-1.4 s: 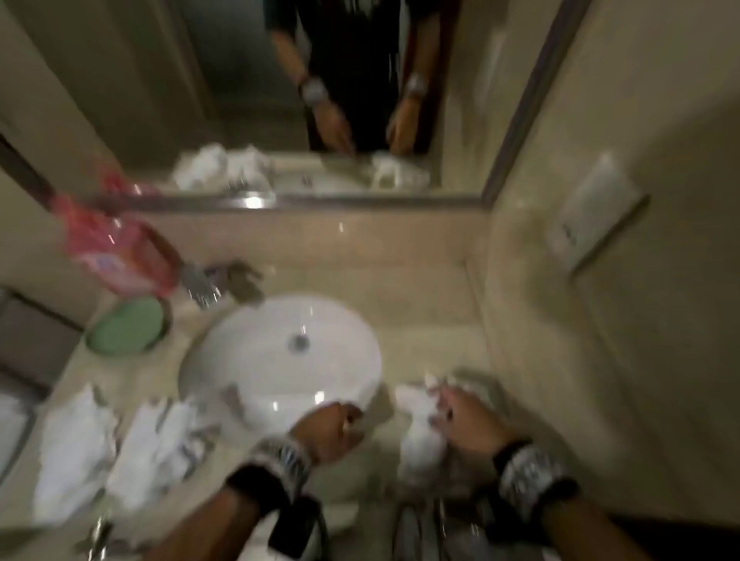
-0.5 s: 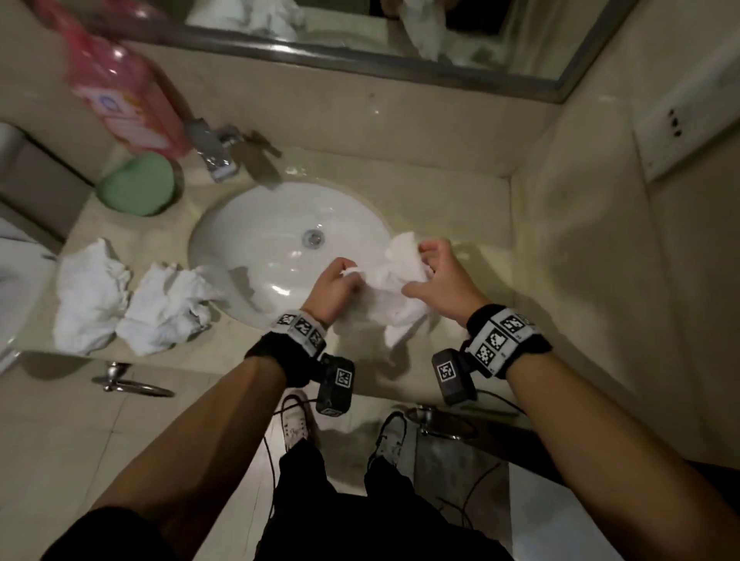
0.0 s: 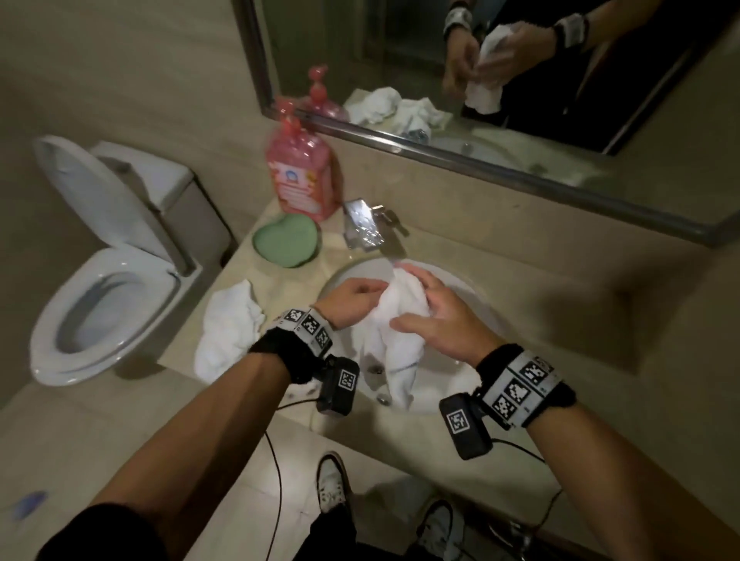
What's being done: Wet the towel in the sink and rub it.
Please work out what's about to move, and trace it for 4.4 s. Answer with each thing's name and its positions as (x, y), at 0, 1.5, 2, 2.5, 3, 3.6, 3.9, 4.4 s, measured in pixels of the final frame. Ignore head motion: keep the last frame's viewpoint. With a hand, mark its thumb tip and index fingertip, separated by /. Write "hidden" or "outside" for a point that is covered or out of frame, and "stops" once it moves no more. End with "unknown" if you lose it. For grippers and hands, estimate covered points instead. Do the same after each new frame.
white towel: (393, 331) (295, 268) (296, 247) (308, 235) (301, 261) (346, 231) (310, 234) (292, 257)
left hand: (394, 295)/(396, 299) (297, 255)/(295, 273) (292, 270)/(294, 268) (270, 208)/(272, 191) (331, 177)/(356, 168) (281, 163)/(290, 187) (289, 96)/(335, 149) (241, 101)/(274, 139)
right hand: (392, 321)/(389, 294) (292, 244)/(298, 240) (309, 234)/(300, 229) (343, 229)/(336, 199) (326, 205)/(296, 146) (367, 135)/(377, 151) (270, 84)/(276, 151) (240, 71)/(252, 140)

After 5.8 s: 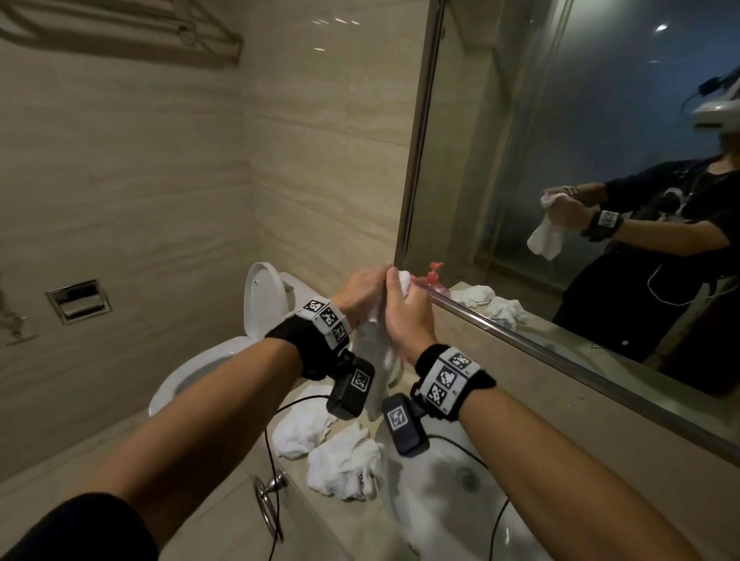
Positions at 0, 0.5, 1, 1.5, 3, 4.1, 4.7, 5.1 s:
white towel: (377, 345) (387, 350) (388, 343) (384, 341) (399, 286) (398, 315) (427, 332) (434, 346)
left hand: (389, 262)/(399, 289) (369, 310)/(349, 324) (396, 279)/(405, 295) (361, 344)/(356, 335) (377, 277)/(373, 278) (376, 312)/(376, 287) (426, 261)/(431, 288) (455, 271)/(455, 289)
right hand: (393, 268)/(382, 298) (405, 321)/(410, 322) (401, 274)/(389, 295) (391, 341)/(399, 318) (421, 289)/(423, 286) (416, 330)/(417, 304) (444, 273)/(437, 292) (461, 265)/(441, 285)

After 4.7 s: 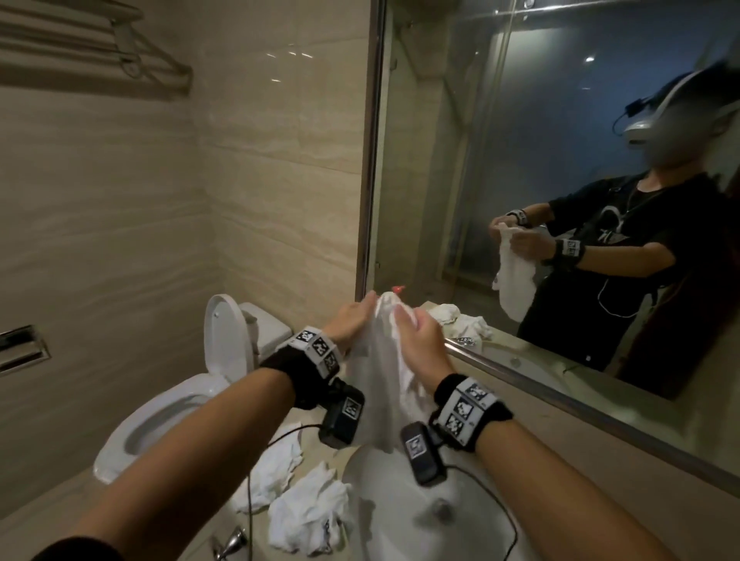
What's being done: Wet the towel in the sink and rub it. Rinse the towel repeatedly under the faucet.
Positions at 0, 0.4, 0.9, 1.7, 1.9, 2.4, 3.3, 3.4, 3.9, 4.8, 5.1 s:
white towel: (382, 368) (390, 382) (419, 396) (407, 378) (401, 378) (396, 354) (396, 382) (395, 382) (402, 335) (414, 473) (414, 450)
left hand: (376, 294)/(384, 321) (406, 303)/(409, 320) (383, 355)/(379, 353) (433, 329)/(428, 337) (379, 366)/(375, 341) (401, 298)/(406, 328) (350, 366)/(355, 349) (344, 363)/(350, 353) (401, 309)/(405, 320) (386, 417)/(371, 441) (399, 440)/(397, 443)
right hand: (394, 306)/(389, 326) (411, 297)/(394, 318) (425, 363)/(445, 358) (426, 300)/(423, 326) (403, 359)/(419, 347) (399, 311)/(392, 329) (409, 393)/(417, 369) (418, 386)/(422, 375) (408, 330)/(411, 337) (415, 439)/(432, 464) (432, 436)/(425, 428)

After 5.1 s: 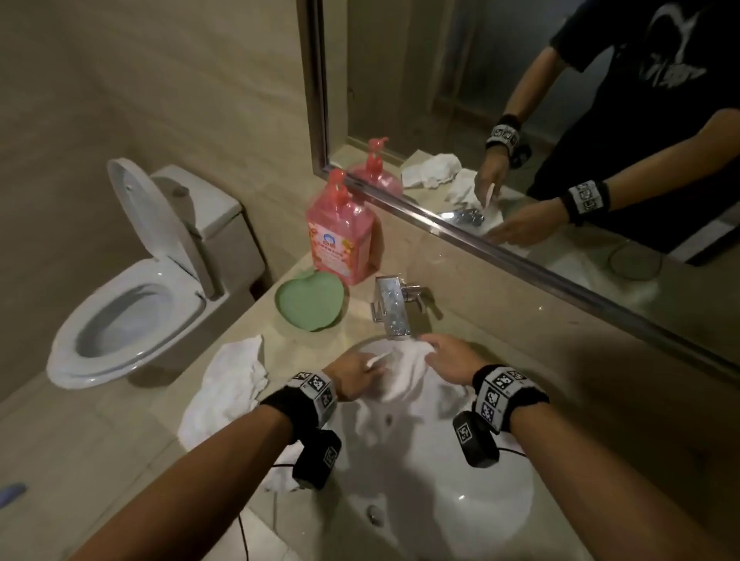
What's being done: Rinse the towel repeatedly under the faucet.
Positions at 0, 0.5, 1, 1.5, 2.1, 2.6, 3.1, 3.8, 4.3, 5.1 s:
white towel: (405, 372) (414, 356) (394, 359) (376, 366) (400, 362) (396, 368) (411, 360) (409, 360) (411, 355) (395, 360)
left hand: (386, 368)/(383, 364) (400, 353)/(404, 356) (374, 326)/(374, 337) (365, 333)/(366, 338) (385, 347)/(396, 342) (384, 349)/(387, 354) (400, 351)/(408, 348) (390, 341)/(398, 341) (375, 361)/(382, 363) (386, 353)/(397, 348)
right hand: (428, 355)/(418, 340) (424, 322)/(416, 302) (409, 341)/(406, 350) (386, 341)/(388, 352) (406, 352)/(416, 364) (404, 340)/(414, 325) (412, 336)/(426, 322) (413, 325)/(415, 335) (428, 316)/(423, 328) (397, 361)/(401, 349)

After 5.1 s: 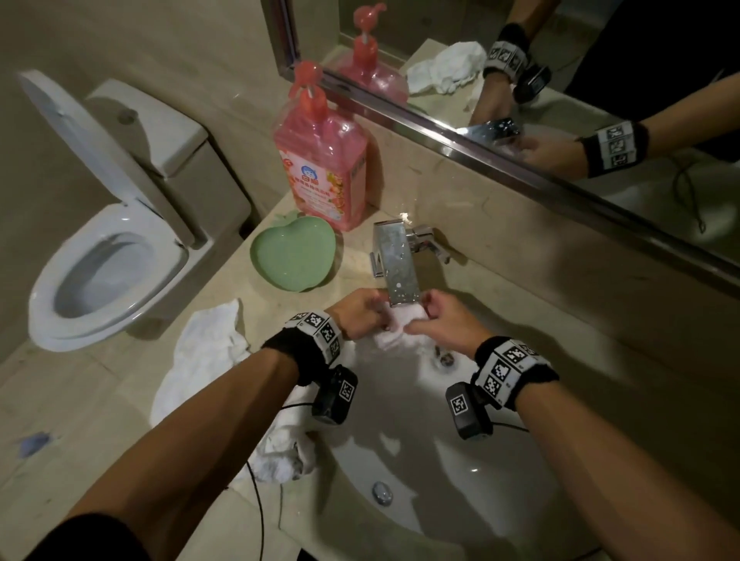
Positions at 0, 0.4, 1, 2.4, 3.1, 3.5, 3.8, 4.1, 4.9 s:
white towel: (400, 327) (425, 329) (396, 334) (406, 329) (390, 329) (395, 340) (401, 329) (406, 328) (389, 349)
left hand: (389, 318)/(402, 314) (410, 313)/(418, 312) (368, 320)/(372, 313) (375, 315)/(373, 319) (352, 273)/(347, 295) (374, 305)/(371, 326) (393, 323)/(401, 342) (394, 327)/(406, 335) (350, 298)/(361, 290)
right hand: (402, 329)/(407, 313) (427, 298)/(422, 299) (389, 304)/(384, 299) (410, 288)/(402, 280) (424, 338)/(435, 333) (423, 332)/(426, 324) (394, 340)/(393, 315) (413, 334)/(402, 316) (438, 299)/(414, 293)

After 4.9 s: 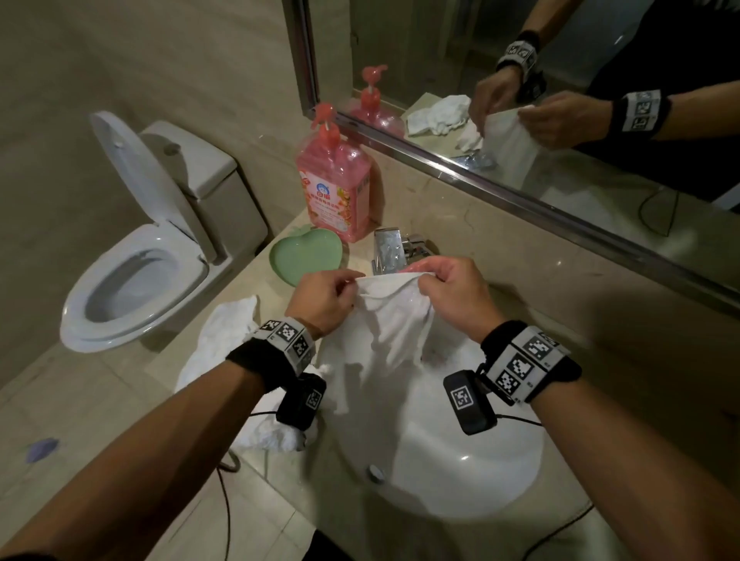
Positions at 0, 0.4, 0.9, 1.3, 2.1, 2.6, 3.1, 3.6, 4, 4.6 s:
white towel: (384, 324) (393, 337) (414, 328) (408, 323) (369, 317) (413, 333) (406, 329) (415, 328) (418, 325) (389, 317)
left hand: (353, 282)/(363, 278) (347, 308)/(364, 307) (392, 303)/(397, 303) (382, 289)/(388, 293) (364, 312)/(364, 296) (411, 304)/(413, 302) (379, 297)/(368, 290) (381, 310)/(396, 302) (391, 294)/(385, 292) (361, 310)/(357, 310)
right hand: (424, 281)/(404, 273) (435, 313)/(430, 323) (448, 302)/(446, 311) (443, 304)/(433, 304) (397, 300)/(389, 295) (428, 335)/(428, 313) (415, 310)/(423, 295) (422, 324)/(424, 305) (432, 324)/(443, 309) (402, 316)/(403, 309)

